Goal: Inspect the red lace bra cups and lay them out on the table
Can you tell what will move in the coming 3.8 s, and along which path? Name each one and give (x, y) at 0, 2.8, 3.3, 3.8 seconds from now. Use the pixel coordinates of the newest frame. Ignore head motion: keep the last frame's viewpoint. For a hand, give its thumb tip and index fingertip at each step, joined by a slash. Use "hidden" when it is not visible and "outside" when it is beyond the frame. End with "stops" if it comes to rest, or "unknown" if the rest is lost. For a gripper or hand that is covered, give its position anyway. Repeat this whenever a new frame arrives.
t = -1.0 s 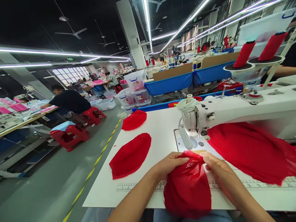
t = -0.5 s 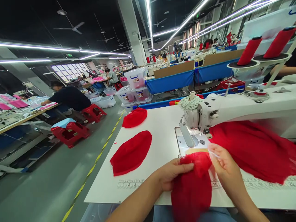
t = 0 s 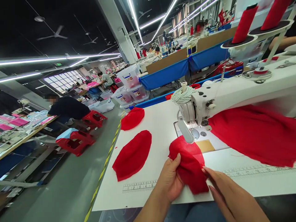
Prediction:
red lace bra cup: (190, 164) (199, 173) (246, 183) outside
left hand: (183, 152)/(185, 152) (176, 159)/(177, 145) (225, 181)/(216, 166) (272, 180)/(271, 178)
right hand: (214, 185)/(201, 171) (218, 165)/(205, 158) (248, 179)/(232, 165) outside/(268, 175)

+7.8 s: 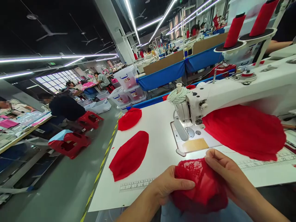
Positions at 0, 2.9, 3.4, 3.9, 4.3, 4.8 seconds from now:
red lace bra cup: (200, 184) (200, 177) (196, 178) (199, 168) (196, 151) (192, 150)
left hand: (194, 184)/(198, 180) (177, 149)/(180, 154) (171, 145)/(169, 149) (170, 146)/(174, 148) (174, 141)/(178, 139) (172, 143)/(175, 141)

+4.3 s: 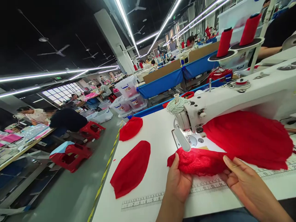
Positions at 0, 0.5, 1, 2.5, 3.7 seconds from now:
red lace bra cup: (200, 162) (196, 161) (197, 160) (198, 191) (201, 182)
left hand: (177, 151)/(181, 148) (175, 154)/(177, 151) (175, 154)/(176, 151) (198, 173)/(196, 172) (184, 159)/(192, 160)
right hand: (220, 156)/(225, 158) (216, 162)/(220, 154) (219, 163)/(223, 155) (204, 161)/(198, 171) (211, 164)/(207, 153)

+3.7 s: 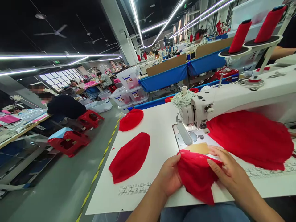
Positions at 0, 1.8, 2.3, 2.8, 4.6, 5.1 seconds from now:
red lace bra cup: (198, 175) (219, 136) stops
red lace bra cup: (130, 157) (130, 157) (133, 154) (139, 148) (202, 182) (206, 192)
left hand: (184, 153)/(191, 154) (156, 157)/(161, 151) (133, 147)/(135, 149) (144, 154)/(151, 154) (214, 213)/(203, 204) (218, 220)/(214, 215)
right hand: (210, 159)/(206, 149) (257, 174)/(244, 167) unknown

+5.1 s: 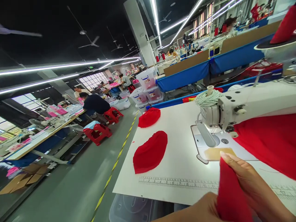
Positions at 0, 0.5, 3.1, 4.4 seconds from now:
red lace bra cup: (231, 194) (207, 168) (225, 184) (225, 173)
left hand: outside (196, 150)/(200, 152) (204, 171)/(208, 173) (209, 155)/(206, 161)
right hand: (217, 150)/(222, 163) (236, 187)/(224, 181) unknown

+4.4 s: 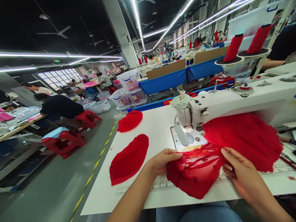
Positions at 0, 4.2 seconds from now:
red lace bra cup: (197, 170) (209, 141)
red lace bra cup: (129, 159) (132, 153)
left hand: (185, 155)/(183, 161) (123, 150)/(126, 153)

